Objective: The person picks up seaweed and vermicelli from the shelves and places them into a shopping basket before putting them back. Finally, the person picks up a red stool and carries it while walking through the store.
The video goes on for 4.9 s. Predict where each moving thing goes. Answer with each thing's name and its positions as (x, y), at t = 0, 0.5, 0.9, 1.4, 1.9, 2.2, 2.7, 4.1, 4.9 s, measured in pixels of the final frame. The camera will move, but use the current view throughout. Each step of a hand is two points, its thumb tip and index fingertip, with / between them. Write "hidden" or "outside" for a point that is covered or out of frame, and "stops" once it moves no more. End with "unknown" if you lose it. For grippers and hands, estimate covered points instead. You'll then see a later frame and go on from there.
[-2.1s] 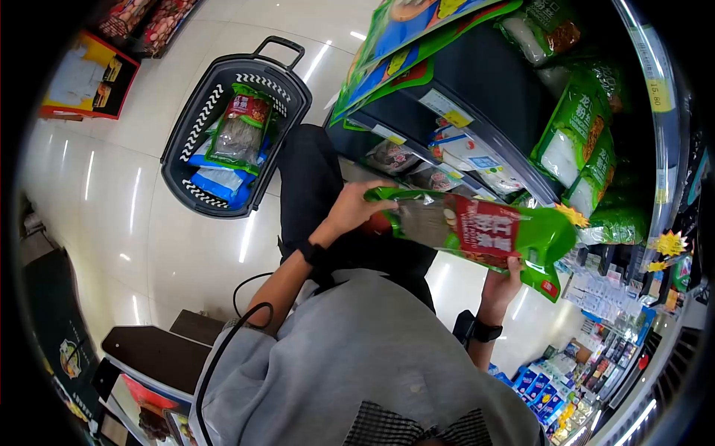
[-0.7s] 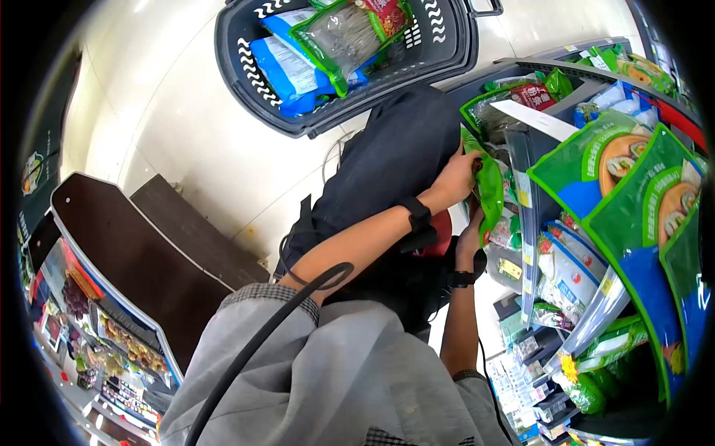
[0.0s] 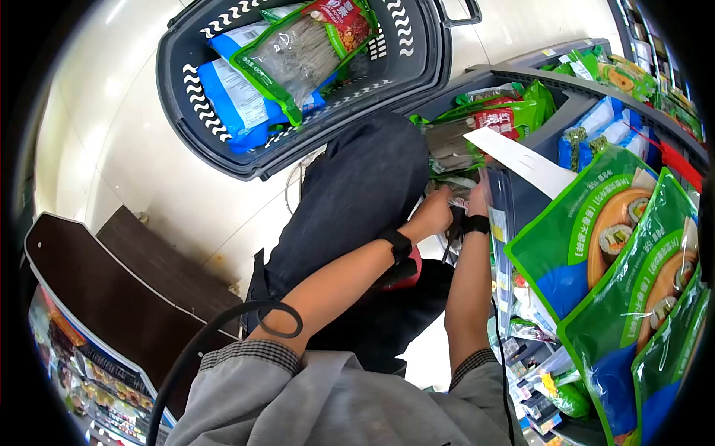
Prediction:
green and red sweet potato vermicelli bag: (475, 132) (478, 114) stops
green and red sweet potato vermicelli bag: (307, 51) (307, 51) (312, 42) (263, 158) (404, 264) (423, 293) (447, 188) (468, 136) (473, 131)
left hand: (445, 206)/(449, 191) (446, 177)/(445, 171) (273, 52)/(250, 56) (231, 165)/(249, 153) (403, 388)/(416, 371) (418, 383)/(417, 381) (399, 245)/(409, 222) (433, 158)/(424, 155) (421, 130)/(409, 142)
right hand: (485, 161)/(491, 155) (443, 175)/(443, 165) (432, 235)/(424, 228) (463, 268)/(448, 260) (444, 244)/(404, 234) (453, 282)/(435, 266) (469, 206)/(472, 193) (456, 164)/(459, 164) (494, 150)/(515, 147)

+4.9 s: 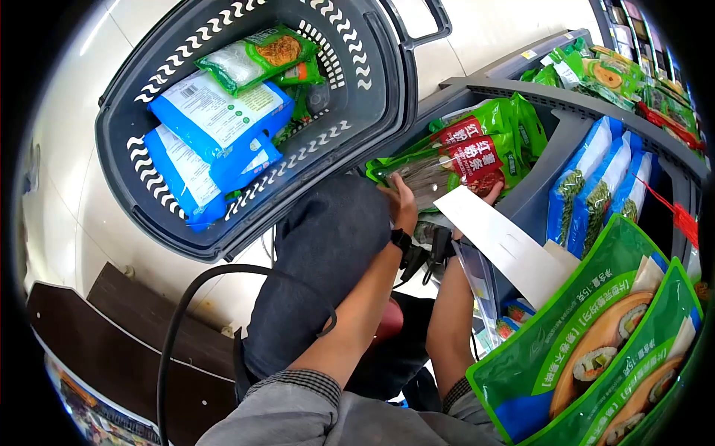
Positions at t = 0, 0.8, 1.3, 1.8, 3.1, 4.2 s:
green and red sweet potato vermicelli bag: (449, 171) (460, 173) (467, 178) (467, 178) hidden hidden
green Longkou vermicelli packet: (257, 59) (257, 59) (257, 59) (257, 59) (260, 59) outside
left hand: (391, 171)/(380, 181) (419, 171)/(394, 181) (440, 196)/(435, 196) (264, 225)/(271, 241) (245, 67)/(247, 79) unknown
right hand: (473, 185)/(497, 178) (433, 227)/(428, 219) (431, 275)/(425, 266) (427, 311)/(421, 302) (436, 355)/(433, 348) outside

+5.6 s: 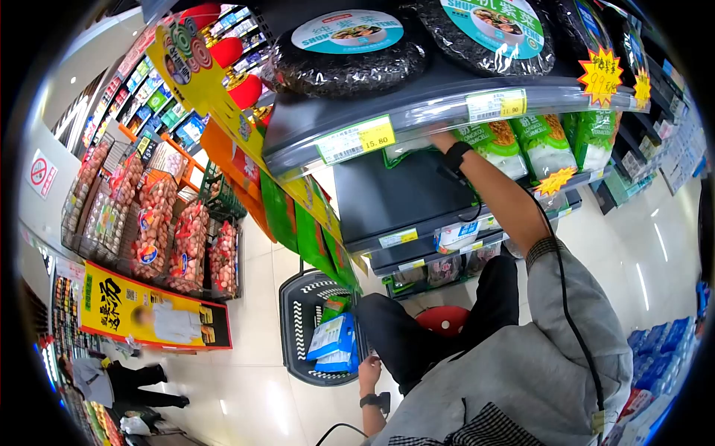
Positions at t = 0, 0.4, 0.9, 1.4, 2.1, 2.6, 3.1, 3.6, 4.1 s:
blue and white vermicelli bag: (333, 336) (333, 336) (333, 336) (328, 338) (294, 344) (370, 366) (443, 302) (405, 268) (402, 252)
left hand: (375, 358)/(376, 356) (366, 360)/(370, 359) (351, 346)/(350, 347) (342, 344)/(342, 353) (278, 350)/(291, 355) (301, 408)/(315, 393) (410, 321)/(408, 317) (395, 285)/(384, 274) (378, 248)/(367, 240)
right hand: (418, 115)/(417, 107) (401, 150)/(400, 138) (442, 275)/(458, 277) (522, 305)/(523, 310) (453, 292)/(452, 289) (395, 338)/(372, 326) (468, 291)/(464, 279) (440, 273)/(443, 243) (436, 264)/(438, 253)

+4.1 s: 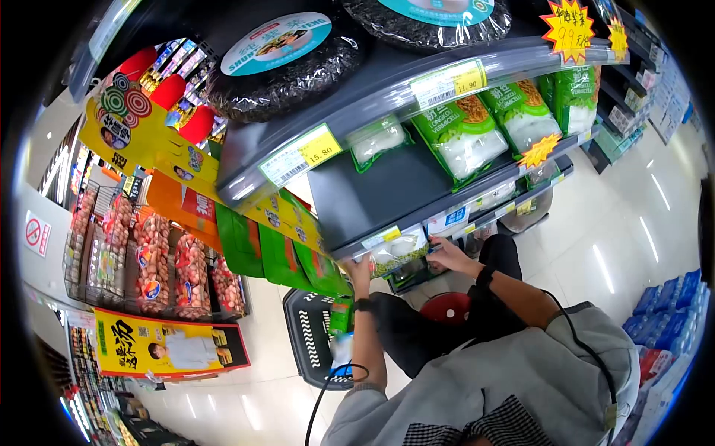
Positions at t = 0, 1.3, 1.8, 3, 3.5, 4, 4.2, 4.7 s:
blue and white vermicelli bag: (343, 355) (343, 355) (343, 355) (339, 348) (321, 347) (410, 310) (413, 286) (410, 278)
left hand: (367, 248)/(356, 242) (379, 241)/(365, 235) (364, 342)/(360, 344) (335, 357)/(335, 359) (300, 369)/(309, 375) (345, 323)/(354, 324) (386, 301)/(383, 289) (398, 307)/(399, 307)
right hand: (429, 255)/(430, 243) (401, 244)/(411, 221) (431, 277)/(429, 277) (481, 267)/(478, 270) (432, 290)/(431, 290) (427, 308)/(423, 298) (438, 293)/(439, 288) (431, 271)/(429, 268)

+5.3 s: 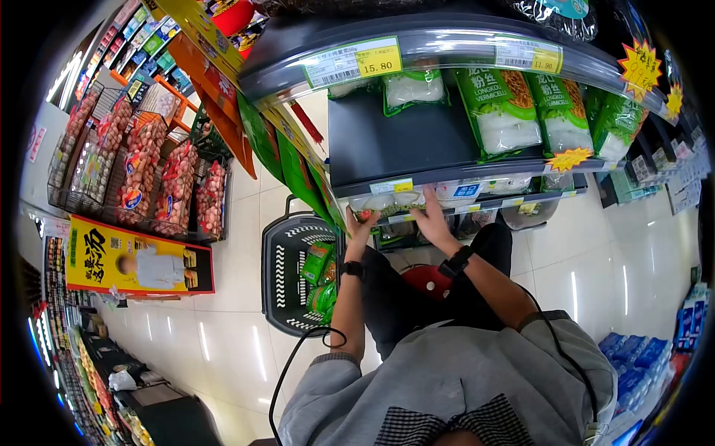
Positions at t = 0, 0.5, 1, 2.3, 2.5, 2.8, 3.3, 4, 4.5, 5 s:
green Longkou vermicelli packet: hidden hidden (331, 313) (331, 313) (331, 313) (331, 313) (328, 313) (334, 314) (335, 315) (313, 311)
left hand: (378, 210)/(364, 199) (377, 205)/(352, 203) (361, 242)/(350, 239) (343, 317)/(342, 313) (344, 313)/(344, 309) (346, 309)/(346, 308) (331, 309)/(333, 311) (338, 312)/(333, 311) (338, 309)/(339, 310) (312, 323)/(308, 321)
right hand: (413, 205)/(422, 177) (412, 228)/(414, 214) (423, 259)/(421, 257) (476, 252)/(476, 255) (482, 254)/(481, 257) (479, 257)/(479, 260) (478, 259)/(478, 261) (481, 260)/(481, 262) (478, 260)/(479, 262) (458, 260)/(458, 262)

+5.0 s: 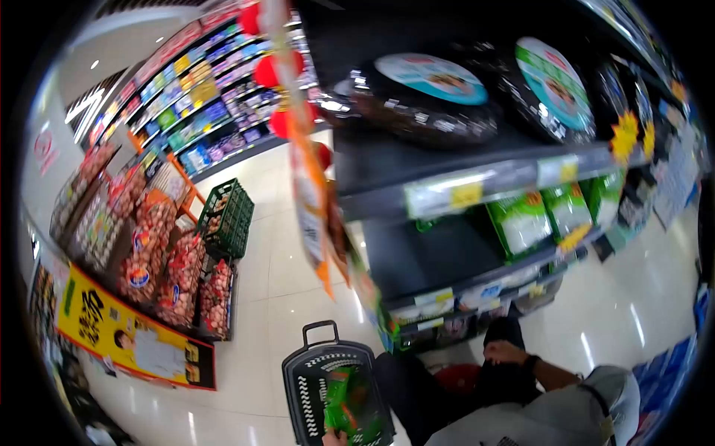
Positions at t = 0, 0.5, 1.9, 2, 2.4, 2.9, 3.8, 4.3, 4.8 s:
green Longkou vermicelli packet: (341, 407) (435, 421) (509, 237) (505, 223) (483, 212) (470, 203) (498, 212) stops
green Longkou vermicelli packet: (335, 418) (393, 433) (486, 346) (486, 346) (495, 336) (492, 320) (453, 275) (381, 220) (389, 207)
left hand: (341, 429)/(336, 428) outside (493, 195)/(495, 201) (492, 175)/(495, 179) (471, 219)/(448, 199) (459, 227)/(429, 200) (478, 309)/(454, 278) (394, 213)/(362, 200) (388, 194)/(368, 180)
right hand: (486, 352)/(486, 354) (444, 360)/(432, 364) (521, 365)/(523, 343) (521, 369)/(522, 345) (528, 359)/(526, 333) (521, 348)/(518, 322) (496, 316)/(494, 282) (496, 336)/(491, 332) (501, 331)/(498, 330)

